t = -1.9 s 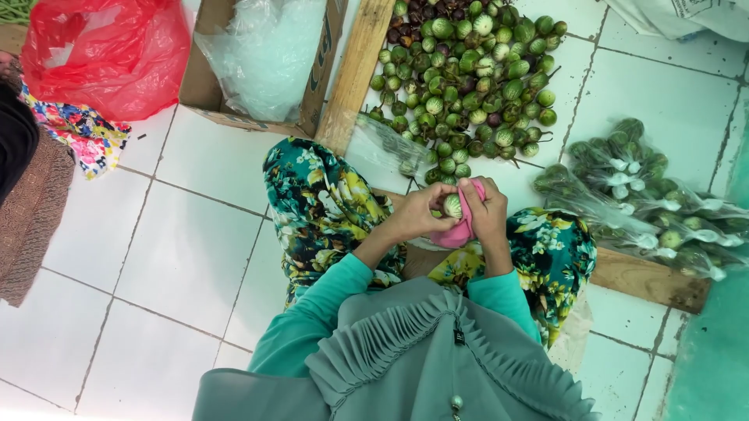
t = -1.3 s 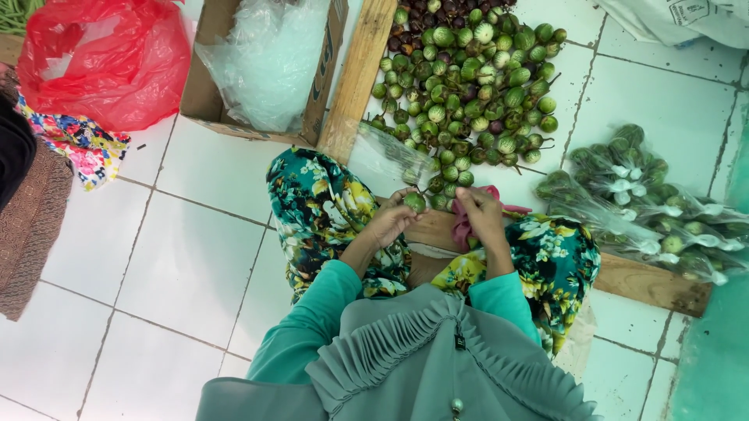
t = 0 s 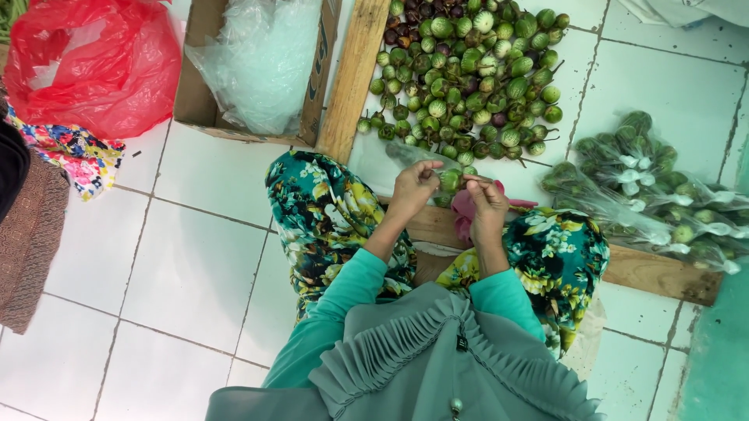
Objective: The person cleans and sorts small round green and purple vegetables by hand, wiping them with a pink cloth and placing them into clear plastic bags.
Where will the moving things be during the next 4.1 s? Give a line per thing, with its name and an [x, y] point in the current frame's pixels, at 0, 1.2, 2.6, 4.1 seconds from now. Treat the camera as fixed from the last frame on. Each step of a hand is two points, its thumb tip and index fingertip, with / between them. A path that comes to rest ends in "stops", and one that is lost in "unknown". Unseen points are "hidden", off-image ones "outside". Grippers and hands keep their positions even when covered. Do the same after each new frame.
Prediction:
pink cloth: [470, 209] [495, 207] [501, 197] [572, 182]
small clear plastic bag: [426, 167] [413, 168] [440, 197] [440, 197]
left hand: [435, 180]/[441, 165] [394, 155]/[404, 148] [467, 95]/[475, 80] [491, 156]/[494, 169]
right hand: [471, 180]/[468, 183] [437, 173]/[433, 159] [494, 208]/[501, 180] [567, 181]/[584, 172]

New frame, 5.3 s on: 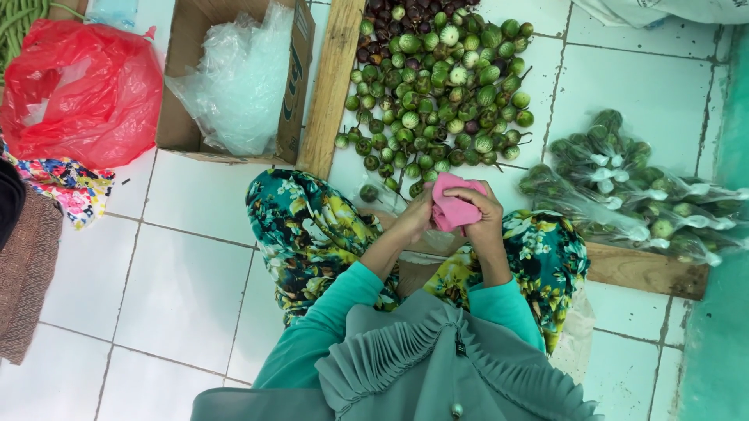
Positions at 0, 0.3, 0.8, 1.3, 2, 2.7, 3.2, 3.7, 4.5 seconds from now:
pink cloth: [456, 201] [486, 195] [463, 207] [480, 208] [467, 213] [467, 213] [467, 213] [467, 213] [473, 200]
small clear plastic bag: [392, 207] [392, 207] [392, 207] [392, 207] [392, 207] [411, 199] [365, 175] [332, 166] [327, 129]
round dark purple eggplant: [448, 194] [448, 198] [433, 193] [417, 188] [484, 192] [439, 205] hidden hidden hidden
left hand: [441, 177]/[450, 190] [445, 173]/[454, 197] [449, 185]/[458, 200] [414, 166]/[433, 185] [459, 246]/[439, 222] [414, 207]/[413, 169] [353, 186]/[353, 152] [307, 171]/[306, 144] [317, 150]/[317, 136]
right hand: [449, 202]/[447, 190] [480, 185]/[492, 179] [447, 196]/[467, 171] [481, 218]/[497, 193] [505, 187]/[499, 186] [458, 199]/[455, 200] [370, 175]/[370, 168] [368, 170]/[362, 162] [491, 201]/[489, 184]

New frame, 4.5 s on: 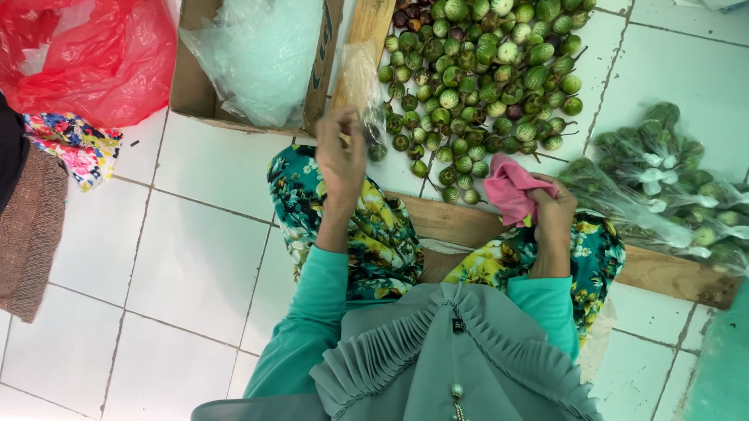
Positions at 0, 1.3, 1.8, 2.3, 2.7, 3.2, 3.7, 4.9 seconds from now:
pink cloth: [513, 189] [496, 182] [512, 186] [497, 189] [493, 206] [488, 208] [511, 208] [516, 220]
small clear plastic bag: [364, 99] [379, 99] [379, 99] [379, 99] [379, 99] [379, 99] [379, 99] [373, 112]
small olive green eggplant: hidden [468, 196] [477, 182] [469, 186] [462, 189] hidden hidden [478, 176]
left hand: [352, 123]/[354, 107] [461, 202]/[471, 189] [465, 192]/[472, 177] [467, 197]/[472, 190] [475, 195]/[469, 180] [471, 195]/[464, 201] [472, 200]/[469, 194] [368, 51]/[358, 30]
right hand: [529, 190]/[529, 172] [484, 203]/[490, 172] [509, 184]/[512, 182] [472, 204]/[484, 181] [475, 201]/[483, 189] [472, 203]/[475, 197] [513, 192]/[507, 194] [488, 170]/[485, 166]

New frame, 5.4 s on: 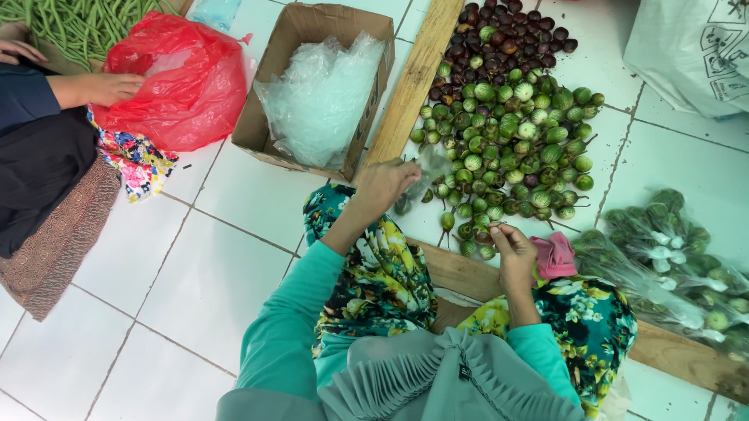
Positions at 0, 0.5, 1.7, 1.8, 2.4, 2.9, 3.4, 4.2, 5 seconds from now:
pink cloth: [552, 256] [552, 256] [552, 256] [552, 256] [552, 256] [552, 256] [552, 256] [529, 262] [556, 261]
small clear plastic bag: [421, 175] [408, 214] [409, 217] [418, 222] [489, 248] [470, 268] [478, 274] [460, 258] [464, 287]
small olive green eggplant: [494, 229] [426, 195] hidden hidden hidden hidden hidden hidden hidden
left hand: [418, 177]/[416, 176] [411, 196]/[410, 196] [406, 236]/[399, 193] [440, 255]/[427, 205] [473, 287]/[483, 252] [475, 302]/[480, 292] [471, 307]/[479, 303] [462, 263]/[468, 284] [455, 279]/[458, 292]
right hand: [493, 228]/[492, 224] [431, 192]/[432, 190] [419, 225]/[428, 222] [421, 230]/[431, 229] [494, 257]/[509, 237] [484, 268]/[489, 240] [521, 252]/[524, 242] [532, 247]/[555, 226] [482, 272]/[478, 236]

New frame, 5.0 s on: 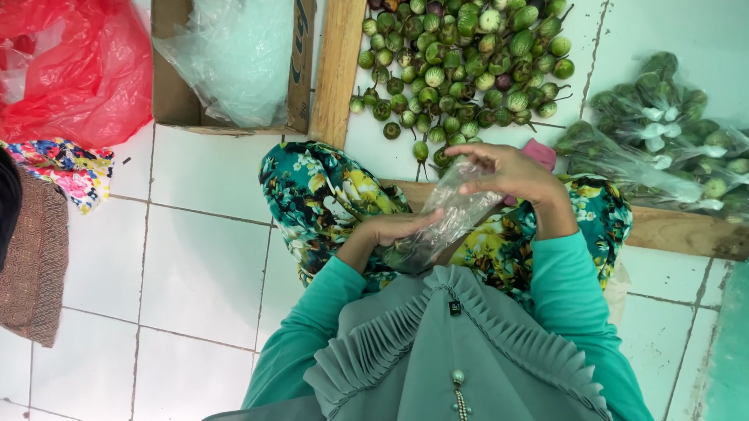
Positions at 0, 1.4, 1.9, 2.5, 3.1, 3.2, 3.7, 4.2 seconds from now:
small clear plastic bag: [442, 216] [457, 213] [448, 191] [449, 212] [453, 216] [457, 217] [462, 223] [474, 208]
left hand: [435, 207]/[443, 218] [457, 228]/[451, 252] [457, 207]/[464, 220] [451, 217]/[442, 245] [459, 227]/[447, 254] [460, 222]/[446, 245] [466, 218]/[484, 231] [467, 224]/[480, 225]
right hand: [459, 196]/[449, 156] [466, 176]/[468, 168] [455, 186]/[461, 180] [449, 220]/[447, 179] [450, 229]/[444, 203] [440, 219]/[439, 219] [476, 186]/[483, 185] [484, 178]/[486, 175]

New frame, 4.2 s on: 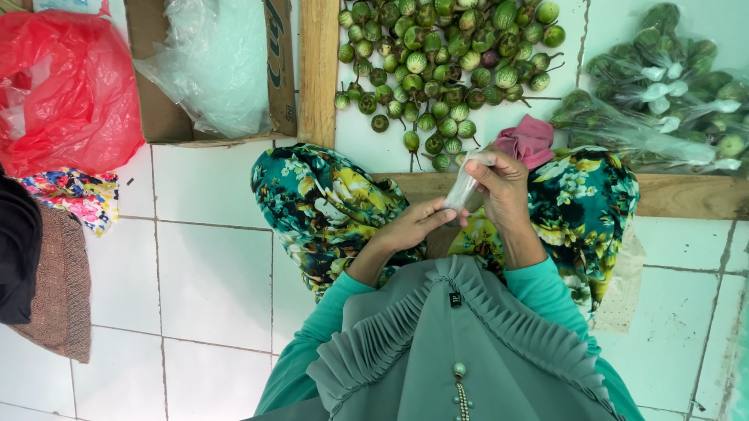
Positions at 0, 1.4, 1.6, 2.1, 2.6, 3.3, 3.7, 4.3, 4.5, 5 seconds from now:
pink cloth: [525, 141] [509, 155] [508, 147] [519, 153] stops
small clear plastic bag: [460, 195] [406, 175] [413, 173] [432, 212] [437, 189] [441, 187] [427, 176] [427, 180] [430, 181] [431, 186]
left hand: [454, 212]/[469, 211] [404, 171]/[413, 186] [410, 175]/[418, 192] [443, 221]/[432, 216] [444, 184]/[443, 205] [441, 191]/[452, 160] [428, 167]/[435, 150] [433, 180]/[430, 177] [436, 178]/[432, 176] [432, 174]/[429, 170]
right hand: [466, 164]/[468, 160] [513, 158]/[513, 154] [504, 161]/[505, 146] [459, 203]/[460, 206] [468, 208]/[450, 181] [456, 175]/[454, 175] [437, 166]/[431, 168] [437, 173]/[433, 170] [438, 177]/[438, 171] [443, 182]/[446, 145]

